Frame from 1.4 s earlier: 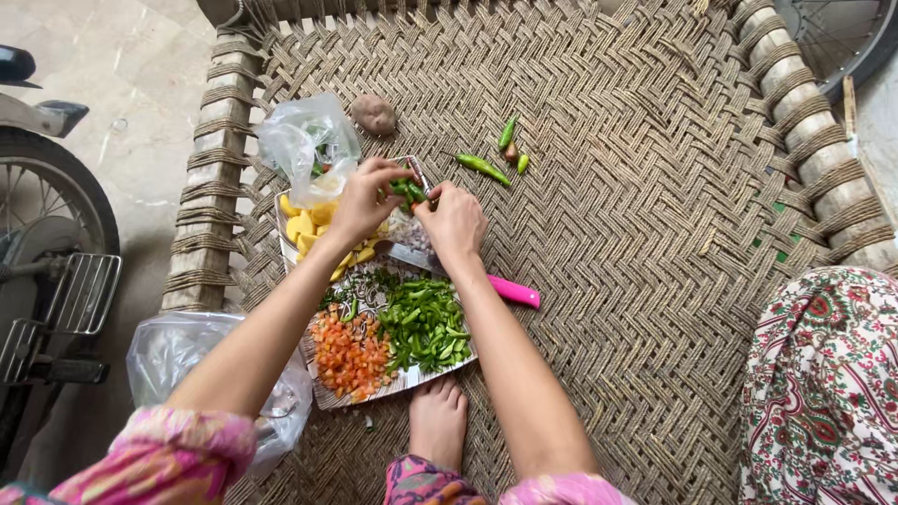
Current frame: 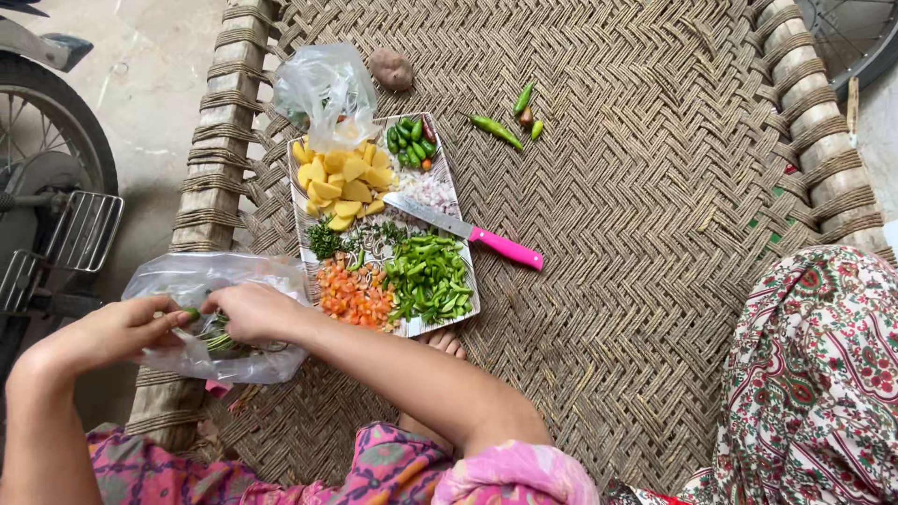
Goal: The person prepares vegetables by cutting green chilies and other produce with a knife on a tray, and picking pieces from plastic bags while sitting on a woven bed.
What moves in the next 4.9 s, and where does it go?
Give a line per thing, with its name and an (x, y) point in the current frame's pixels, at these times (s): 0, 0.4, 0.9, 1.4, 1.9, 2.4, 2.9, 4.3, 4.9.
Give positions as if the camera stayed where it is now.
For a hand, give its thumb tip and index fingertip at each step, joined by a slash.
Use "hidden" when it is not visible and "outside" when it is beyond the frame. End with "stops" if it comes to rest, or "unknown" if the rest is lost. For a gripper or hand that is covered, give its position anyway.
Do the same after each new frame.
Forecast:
long green chili: (497, 130) (497, 130) (497, 130) (469, 104) (378, 158) (316, 221) (305, 193) (322, 199) (329, 200)
short green chili: (189, 316) (314, 204) (404, 139) hidden hidden hidden hidden hidden hidden
left hand: (185, 317)/(183, 321) (258, 240)/(271, 235) (369, 192)/(379, 187) (399, 188)/(409, 186) (379, 168)/(384, 152) (319, 194)/(329, 182) (304, 202)/(305, 186) (323, 188)/(335, 170) (336, 209)/(325, 184)
right hand: (229, 320)/(202, 304) (310, 215)/(314, 204) (398, 139)/(412, 132) (476, 111)/(478, 98) (382, 149)/(386, 138) (320, 177)/(317, 159) (312, 171)/(309, 168) (213, 345)/(190, 322) (352, 199)/(342, 187)

